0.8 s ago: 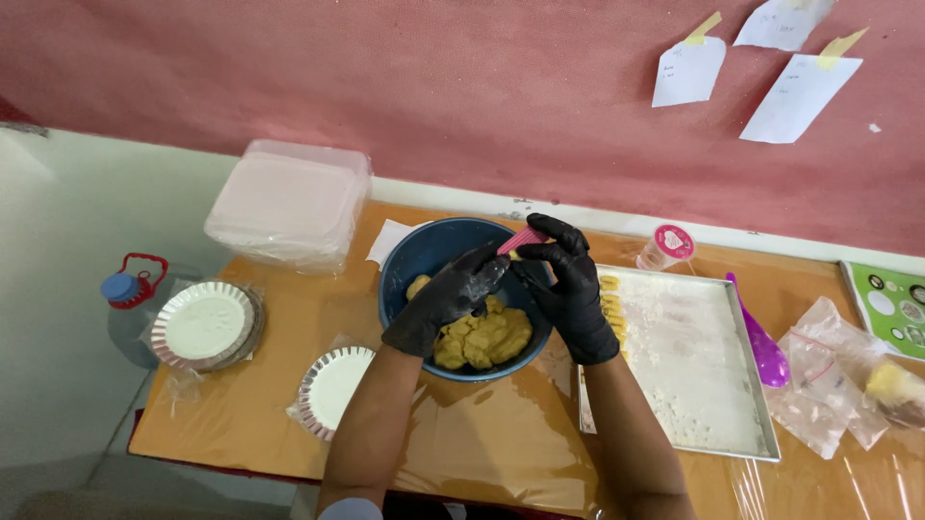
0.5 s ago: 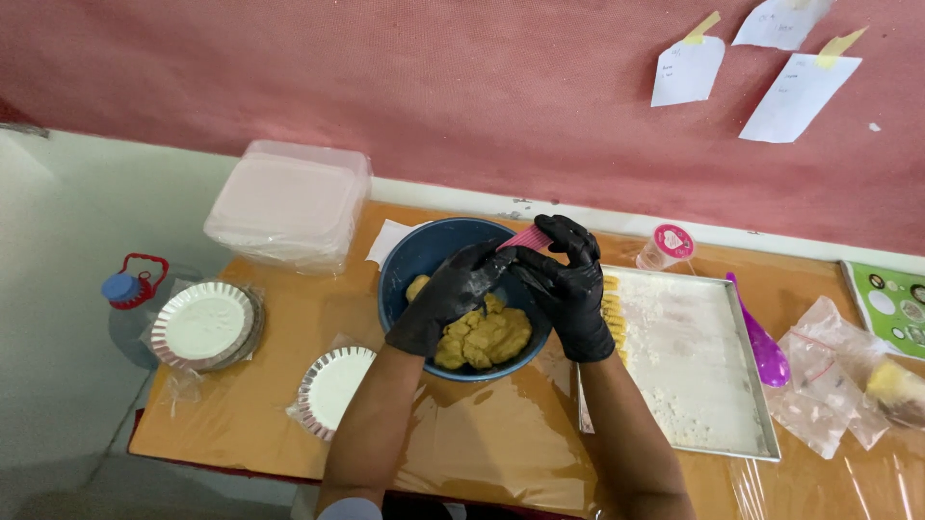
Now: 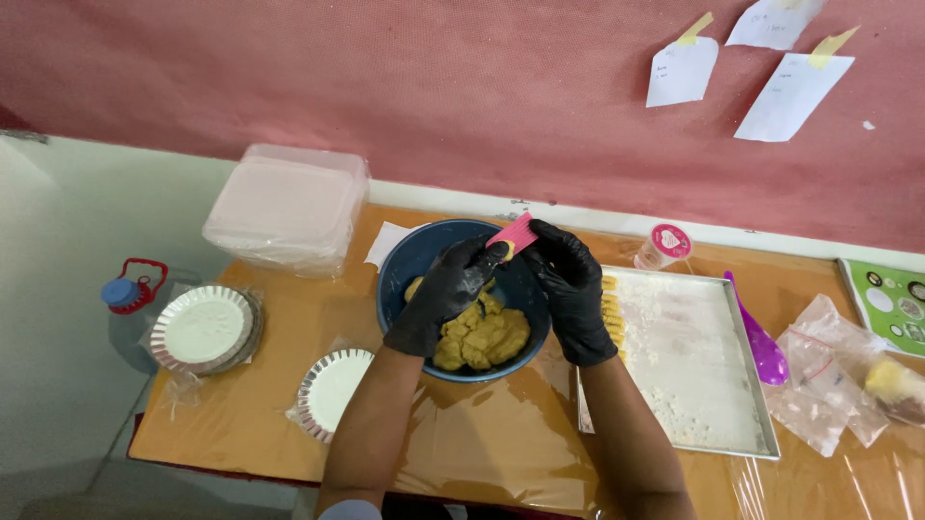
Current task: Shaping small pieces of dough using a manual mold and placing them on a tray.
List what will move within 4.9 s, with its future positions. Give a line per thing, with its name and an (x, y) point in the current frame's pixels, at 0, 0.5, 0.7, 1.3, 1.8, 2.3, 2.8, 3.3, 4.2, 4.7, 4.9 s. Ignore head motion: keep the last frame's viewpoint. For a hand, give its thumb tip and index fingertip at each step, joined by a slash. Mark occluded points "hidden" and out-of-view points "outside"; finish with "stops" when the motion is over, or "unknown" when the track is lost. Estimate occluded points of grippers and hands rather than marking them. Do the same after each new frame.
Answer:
pink ridged dough mold: (510, 237) (512, 239) (513, 240) (515, 241) (512, 266) (498, 244) (517, 245) (514, 249) (497, 241) (495, 236) (488, 240)
small yellow dough piece: (509, 250) (508, 249) (507, 248) (508, 248) (516, 267) (502, 247) (520, 250) (517, 251) (503, 247) (501, 241) (494, 247)
left hand: (506, 246)/(500, 245) (516, 255)/(508, 260) (513, 257)/(504, 257) (514, 263)/(512, 241) (517, 258)/(512, 245) (504, 236)/(498, 237) (520, 245)/(515, 246) (526, 250)/(512, 255) (512, 246)/(501, 234) stops
right hand: (527, 257)/(543, 227) (532, 254)/(548, 229) (532, 254)/(550, 229) (533, 254)/(551, 229) (533, 254)/(543, 229) (519, 261)/(526, 233) (527, 259)/(533, 240) (520, 256)/(518, 267) (513, 282)/(514, 251) (505, 272)/(509, 243) (507, 281)/(508, 255)

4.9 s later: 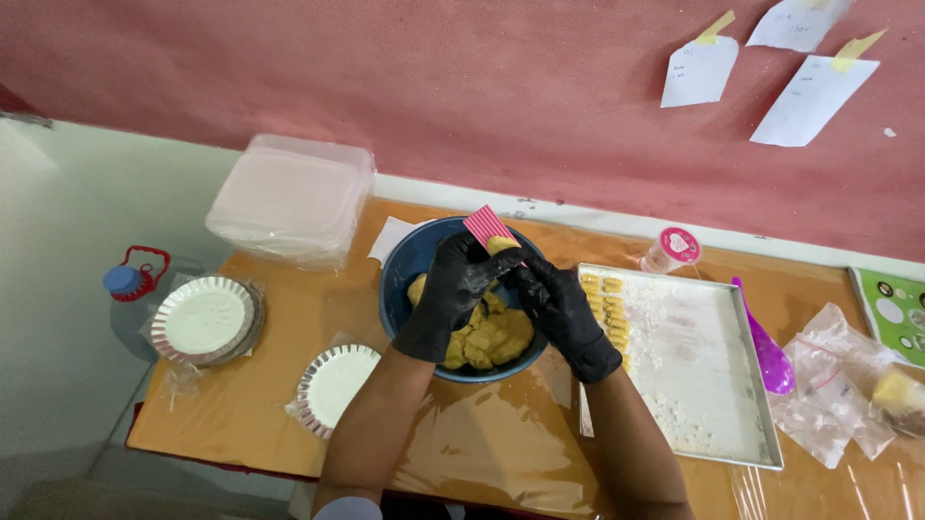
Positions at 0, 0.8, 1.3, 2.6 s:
left hand: (526, 249)/(513, 248) (520, 253)/(509, 239) (526, 253)/(517, 239) (522, 247)/(506, 228)
right hand: (513, 281)/(515, 254) (512, 285)/(515, 247) (522, 271)/(521, 266) (525, 263)/(526, 261)

